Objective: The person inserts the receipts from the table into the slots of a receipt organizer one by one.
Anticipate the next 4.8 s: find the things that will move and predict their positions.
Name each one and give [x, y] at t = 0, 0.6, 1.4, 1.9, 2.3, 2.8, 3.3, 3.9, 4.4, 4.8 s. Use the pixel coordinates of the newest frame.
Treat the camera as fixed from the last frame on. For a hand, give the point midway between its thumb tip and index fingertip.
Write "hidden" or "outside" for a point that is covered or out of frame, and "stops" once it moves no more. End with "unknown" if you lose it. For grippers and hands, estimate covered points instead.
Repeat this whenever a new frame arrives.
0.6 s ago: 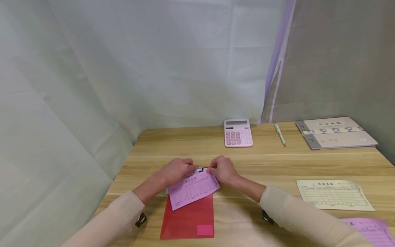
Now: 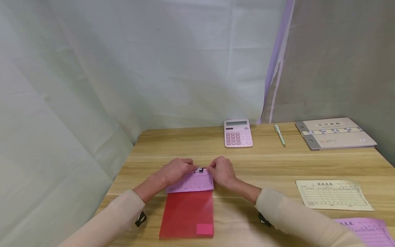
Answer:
right hand: [202, 170] [201, 172] [204, 169] [203, 174] [203, 173] [203, 173] [214, 163] [286, 150] [337, 169] [345, 181]

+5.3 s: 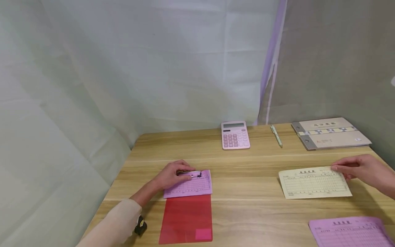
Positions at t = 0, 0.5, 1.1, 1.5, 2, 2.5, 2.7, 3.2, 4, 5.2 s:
yellow receipt: [314, 183] [266, 175] [239, 183] [239, 183] [238, 181] [218, 164] [209, 169] [205, 188] [193, 191] [189, 186]
right hand: [326, 167] [277, 161] [247, 171] [249, 170] [247, 167] [230, 152] [222, 157] [212, 173] [202, 174] [200, 174]

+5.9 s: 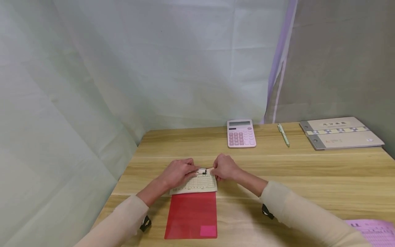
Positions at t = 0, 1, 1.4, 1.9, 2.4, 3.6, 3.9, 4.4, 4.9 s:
pink receipt: [372, 232] [372, 232] [372, 232] [372, 232] [372, 232] [372, 232] [372, 232] [359, 237] [352, 230]
right hand: [205, 174] [207, 170] [206, 174] [205, 174] [206, 172] [312, 165] [336, 187] [360, 217] [354, 208]

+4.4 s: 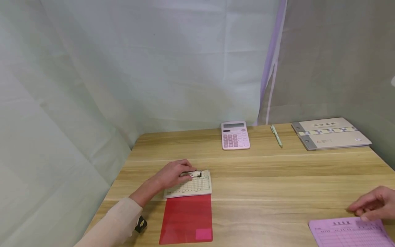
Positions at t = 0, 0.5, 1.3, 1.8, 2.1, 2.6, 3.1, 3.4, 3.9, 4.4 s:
pink receipt: [351, 235] [345, 229] [270, 187] [252, 188] [252, 187] [252, 188] [250, 184] [250, 179] [248, 178] [218, 185]
right hand: [351, 214] [346, 206] [271, 171] [252, 173] [257, 167] [265, 176] [263, 175] [263, 171] [259, 164] [230, 170]

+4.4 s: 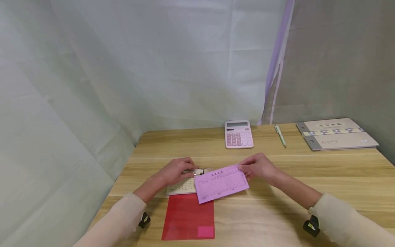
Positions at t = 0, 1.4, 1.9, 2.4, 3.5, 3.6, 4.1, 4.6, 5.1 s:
pink receipt: [221, 184] [193, 190] [192, 187] [191, 183] stops
right hand: [233, 169] [204, 175] [203, 174] [204, 173] [203, 174] [204, 171] [204, 179] stops

